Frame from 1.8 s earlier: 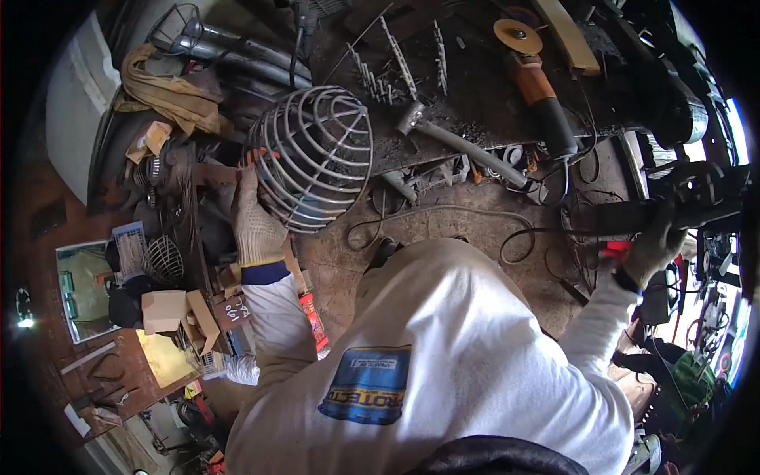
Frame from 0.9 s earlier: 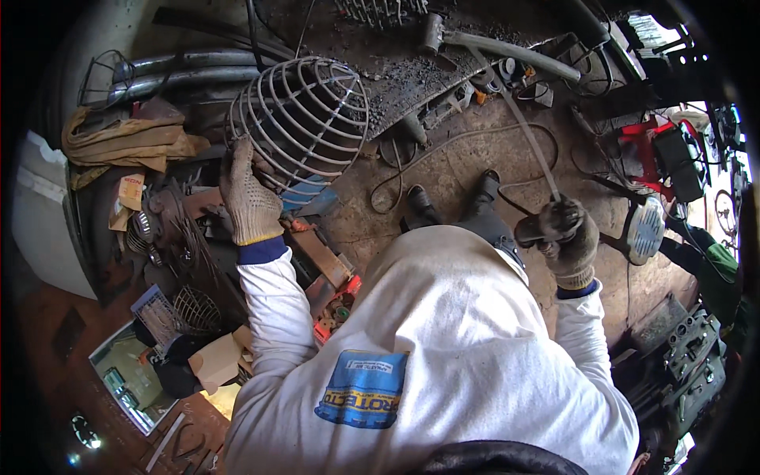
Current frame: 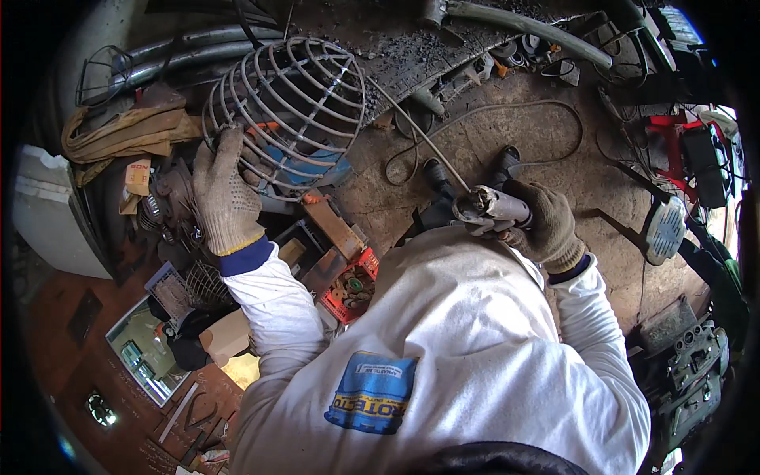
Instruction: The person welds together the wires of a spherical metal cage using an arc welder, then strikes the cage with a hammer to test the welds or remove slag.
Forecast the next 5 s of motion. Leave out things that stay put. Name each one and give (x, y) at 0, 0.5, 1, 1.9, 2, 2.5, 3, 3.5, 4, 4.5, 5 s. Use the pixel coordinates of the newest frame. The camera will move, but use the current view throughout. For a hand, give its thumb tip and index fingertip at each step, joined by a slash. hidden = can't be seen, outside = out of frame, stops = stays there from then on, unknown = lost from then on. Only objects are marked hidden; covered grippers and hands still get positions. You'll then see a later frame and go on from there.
welding electrode holder with rod: (489, 208) (483, 206) (480, 204) (494, 198) (493, 200) (490, 199) (490, 201) (494, 201) (491, 200) (494, 197) (502, 198)
right hand: (495, 240)/(509, 186) (490, 238)/(503, 184) (486, 233)/(503, 182) (495, 233)/(503, 183) (494, 233)/(501, 184) (493, 231)/(501, 180) (486, 220)/(496, 184) (492, 235)/(505, 182) (494, 234)/(505, 182) (495, 236)/(504, 183) (506, 232)/(517, 180)

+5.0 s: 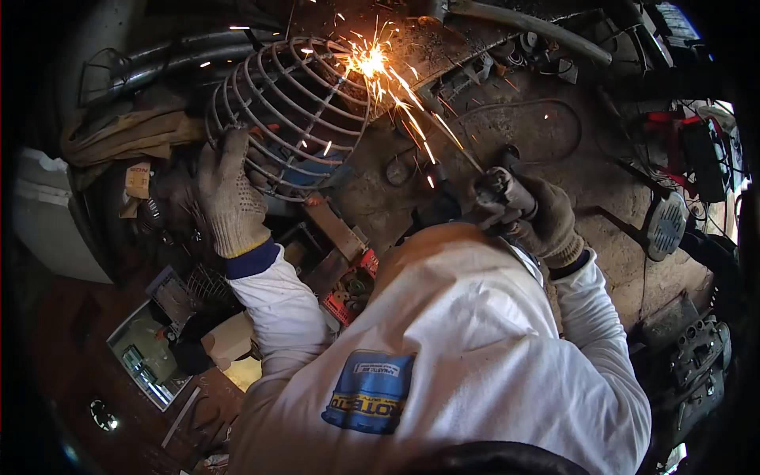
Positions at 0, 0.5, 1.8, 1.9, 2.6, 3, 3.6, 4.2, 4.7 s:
left hand: (237, 129)/(238, 130) (238, 132)/(237, 129) (238, 136)/(240, 132) (237, 135)/(238, 132) (244, 138)/(237, 126) (236, 133)/(241, 132) (242, 134)/(244, 130) (240, 134)/(242, 131) (247, 141)/(242, 130)

